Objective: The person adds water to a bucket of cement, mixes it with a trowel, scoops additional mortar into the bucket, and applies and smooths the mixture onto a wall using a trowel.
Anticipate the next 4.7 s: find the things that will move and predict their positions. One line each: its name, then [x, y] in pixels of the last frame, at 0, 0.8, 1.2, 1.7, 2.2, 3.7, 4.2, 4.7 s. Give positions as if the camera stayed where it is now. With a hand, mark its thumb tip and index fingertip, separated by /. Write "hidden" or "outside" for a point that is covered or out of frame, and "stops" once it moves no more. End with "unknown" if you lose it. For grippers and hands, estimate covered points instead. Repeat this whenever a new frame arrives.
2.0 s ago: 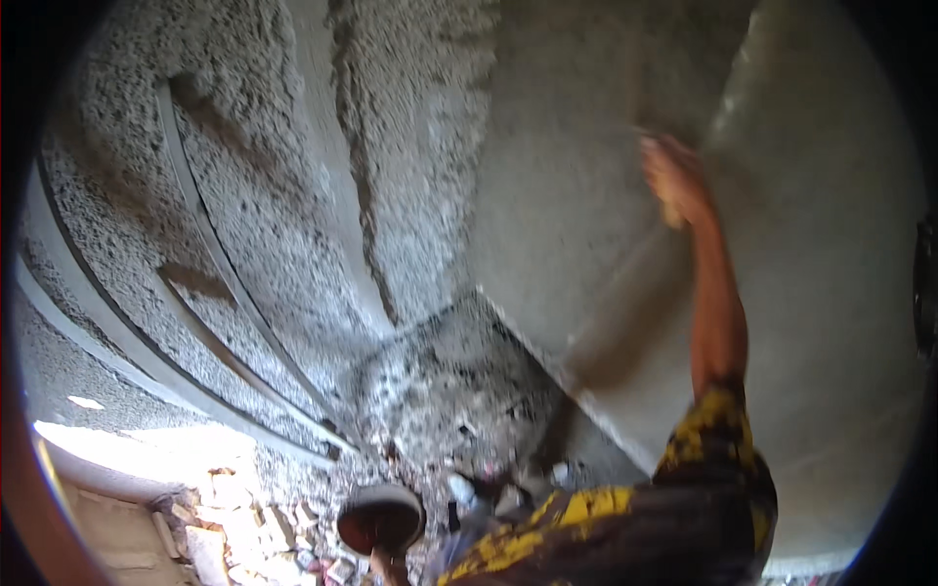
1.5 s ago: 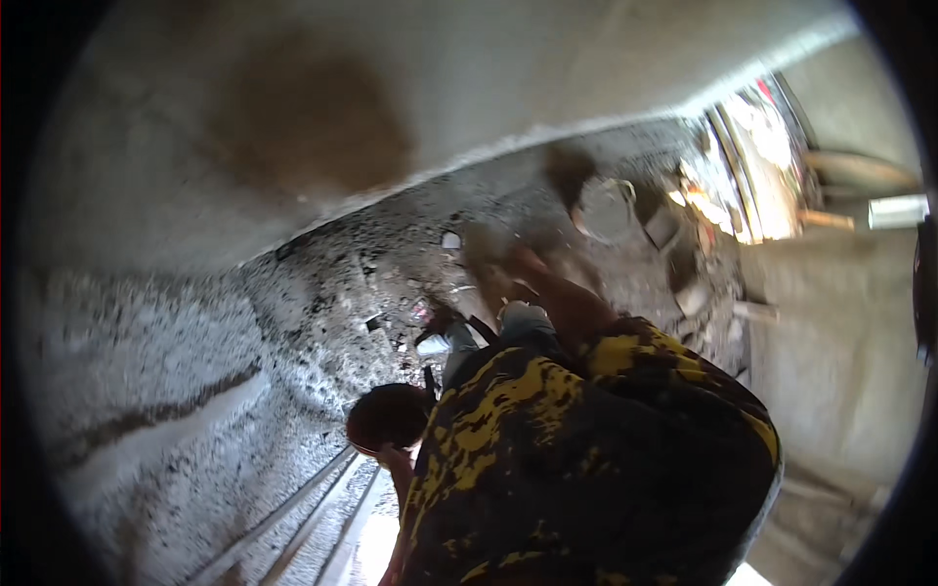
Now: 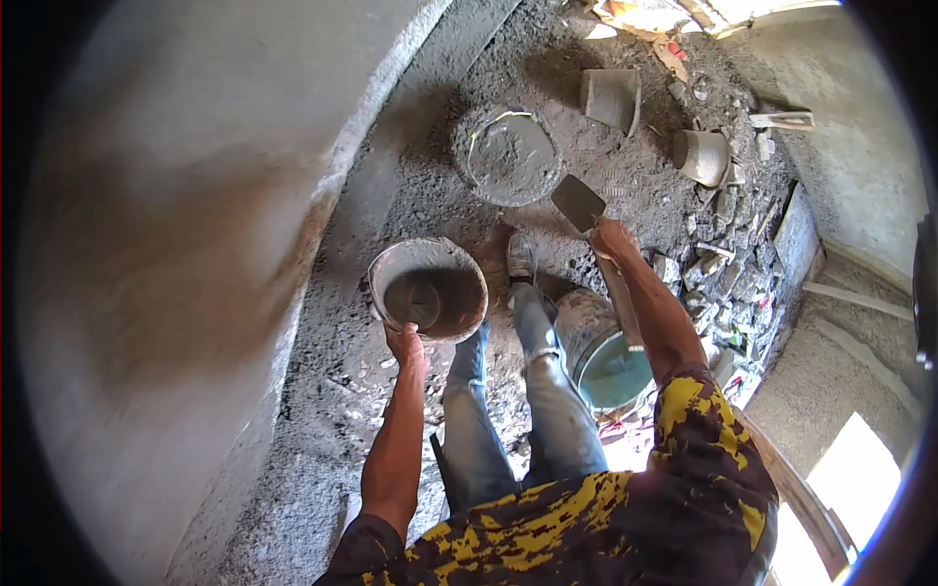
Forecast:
small mortar-coated bucket: [428, 290] [451, 213] [462, 218] [451, 218] [455, 207] [461, 214] [467, 213] [471, 209]
steel trowel with wooden handle: [583, 209] [523, 167] [490, 218] [563, 141] [518, 161] [508, 187] [486, 215] [554, 141]
left hand: [413, 323]/[396, 307] [445, 240]/[429, 233] [453, 244]/[440, 233] [441, 246]/[427, 236] [445, 234]/[431, 223] [449, 243]/[435, 229] [457, 240]/[448, 228] [465, 228]/[450, 224]
right hand: [599, 230]/[600, 226] [533, 196]/[539, 199] [509, 254]/[511, 238] [575, 171]/[575, 169] [528, 182]/[533, 188] [522, 201]/[526, 206] [513, 248]/[517, 230] [564, 165]/[566, 163]

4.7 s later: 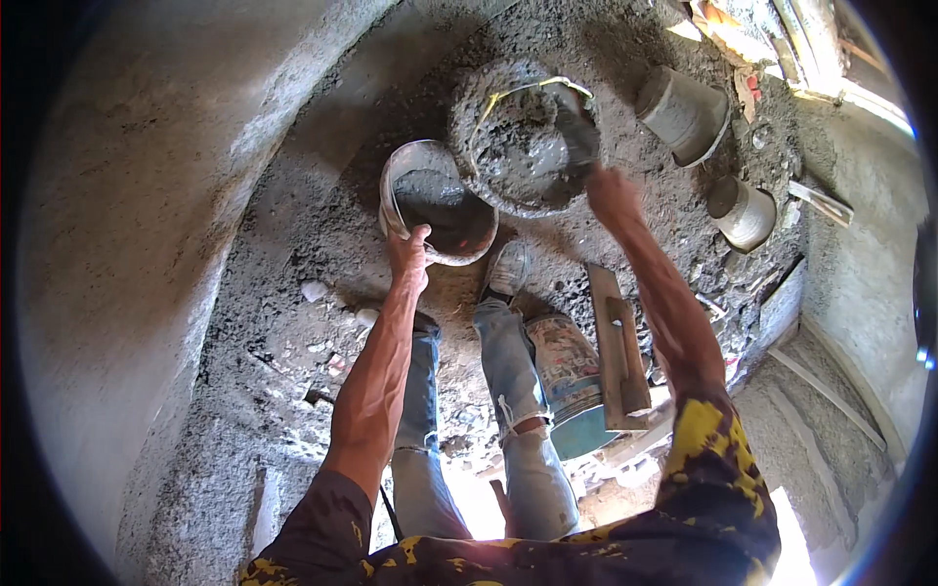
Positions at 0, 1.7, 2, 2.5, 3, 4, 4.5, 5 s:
small mortar-coated bucket: [437, 204] [341, 338] [322, 394] [293, 525] [292, 539] [274, 585] [260, 585] [325, 561]
steel trowel with wooden handle: [580, 144] [342, 351] [303, 404] [239, 506] [242, 528] [246, 548] [253, 553] [305, 581]
left hand: [422, 232]/[403, 218] [333, 372]/[324, 354] [334, 439]/[317, 421] [323, 543]/[310, 530] [333, 551]/[326, 543] outside outside/[279, 585] [350, 571]/[348, 562]
right hand: [585, 181]/[587, 178] [393, 351]/[392, 339] [387, 436]/[380, 411] [284, 528]/[275, 501] [319, 545]/[313, 531] [238, 549]/[236, 546] [244, 558]/[241, 546] [293, 581]/[282, 575]

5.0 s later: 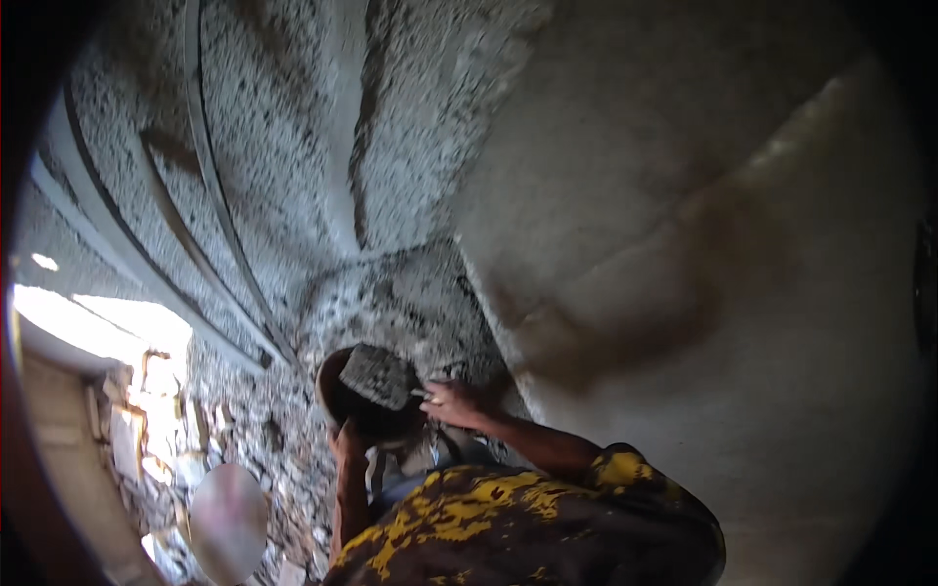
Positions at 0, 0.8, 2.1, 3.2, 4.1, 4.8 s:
small mortar-coated bucket: [371, 396] [313, 451] [334, 406] [348, 380] [323, 386] [352, 381]
steel trowel with wooden handle: [388, 381] [699, 138] [364, 420] [610, 127] [332, 377] [504, 134]
left hand: [353, 419]/[350, 412] [315, 484]/[302, 478] [314, 434]/[313, 414] [326, 408]/[316, 394] [300, 424]/[295, 415] [329, 409]/[316, 408]
right hand: [427, 404]/[435, 395] [676, 162]/[669, 170] [380, 433]/[383, 421] [623, 170]/[620, 177] [371, 390]/[373, 383] [541, 173]/[546, 171]

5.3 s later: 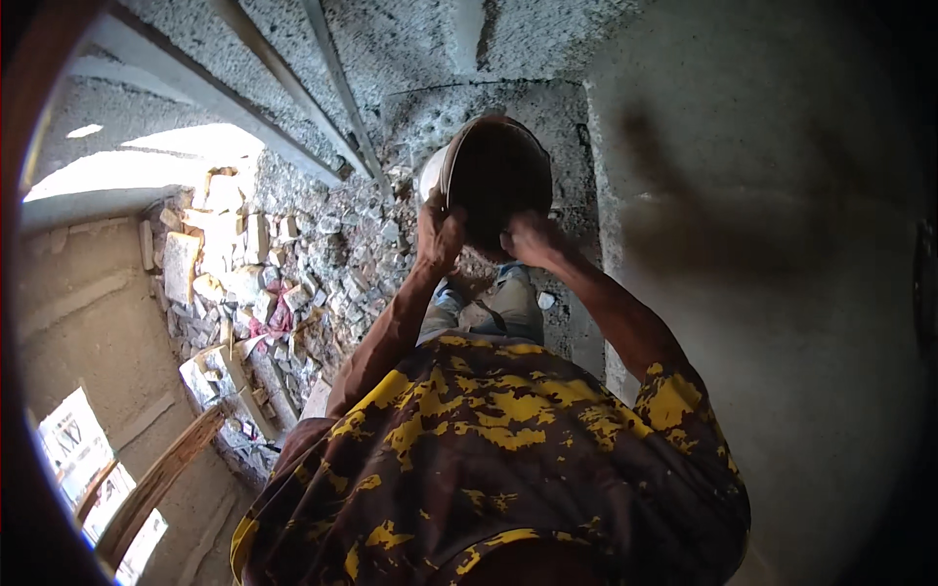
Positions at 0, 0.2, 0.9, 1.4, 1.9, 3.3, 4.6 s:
small mortar-coated bucket: [492, 186] [454, 204] [364, 262] [432, 220] [496, 242] [461, 185] [369, 190]
steel trowel with wooden handle: [547, 184] [495, 238] [290, 244] [723, 208] hidden [667, 103] outside
left hand: [462, 211]/[464, 187] [415, 232]/[420, 209] [352, 280]/[340, 272] [391, 252]/[388, 234] [458, 249]/[461, 234] [420, 212]/[415, 196] [360, 233]/[345, 221]
right hand: [509, 240]/[518, 233] [499, 246]/[503, 236] [445, 236]/[443, 232] [711, 259]/[711, 258] [498, 289]/[503, 284] [703, 169]/[704, 167] outside

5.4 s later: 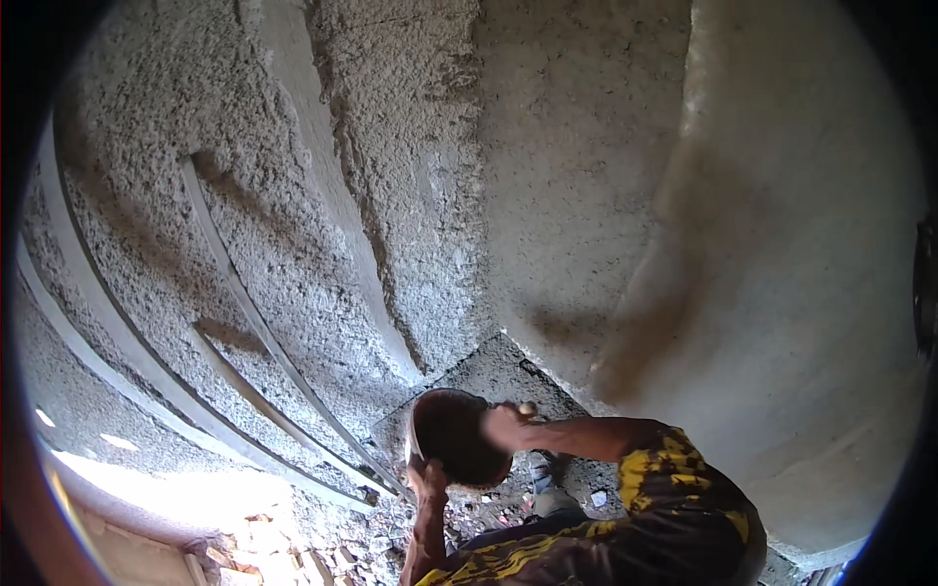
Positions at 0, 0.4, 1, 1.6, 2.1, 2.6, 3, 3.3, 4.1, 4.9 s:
small mortar-coated bucket: [457, 438] [435, 464] [408, 498] [449, 454] [494, 458] [426, 481] [413, 499] [442, 484] [483, 467] [434, 493]
steel trowel with wooden handle: [428, 440] [453, 474] [347, 456] [591, 356] [506, 402] [402, 447] [553, 91] [705, 278] [497, 473] [654, 82]
left hand: [435, 461]/[432, 451] [413, 495]/[409, 479] [407, 529]/[391, 523] [425, 475]/[403, 470] [466, 478]/[465, 466] [408, 511]/[399, 502] [408, 530]/[393, 526] [426, 505]/[408, 497] [452, 498]/[446, 484] [425, 529]/[413, 526]
right hand: [491, 441]/[496, 433] [486, 482]/[493, 480] [409, 432]/[410, 427] [618, 382]/[619, 385] [520, 489]/[526, 486] [447, 451]/[446, 446] [552, 140]/[543, 147] [699, 291]/[696, 299] [525, 484]/[528, 478] [639, 121]/[637, 130]

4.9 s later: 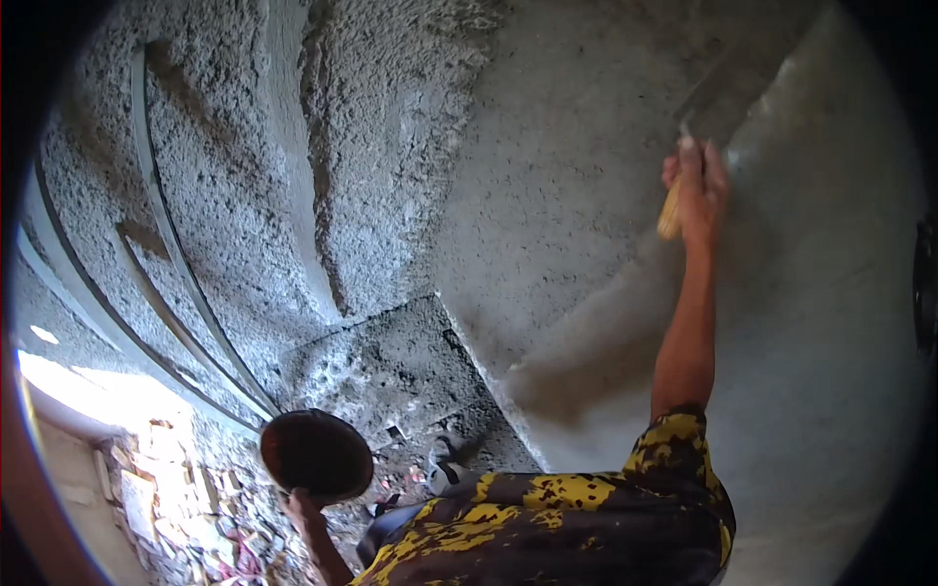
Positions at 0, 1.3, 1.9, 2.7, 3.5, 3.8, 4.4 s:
small mortar-coated bucket: [317, 456] [367, 461] [334, 467] [365, 463] [354, 441] [305, 451] [376, 460]
steel trowel with wooden handle: [708, 111] [395, 480] [331, 470] [474, 427] [368, 424] [266, 479] [565, 390]
left hand: [300, 492]/[290, 483] [341, 489]/[337, 464] [314, 498]/[312, 488] [339, 481]/[320, 473] [320, 469]/[318, 459] [287, 497]/[282, 485] [350, 481]/[346, 472]
right hand: [669, 146]/[662, 155] [407, 489]/[412, 485] [377, 489]/[383, 481] [498, 454]/[501, 452] [395, 453]/[400, 451] [331, 493]/[341, 482] [594, 430]/[596, 428]

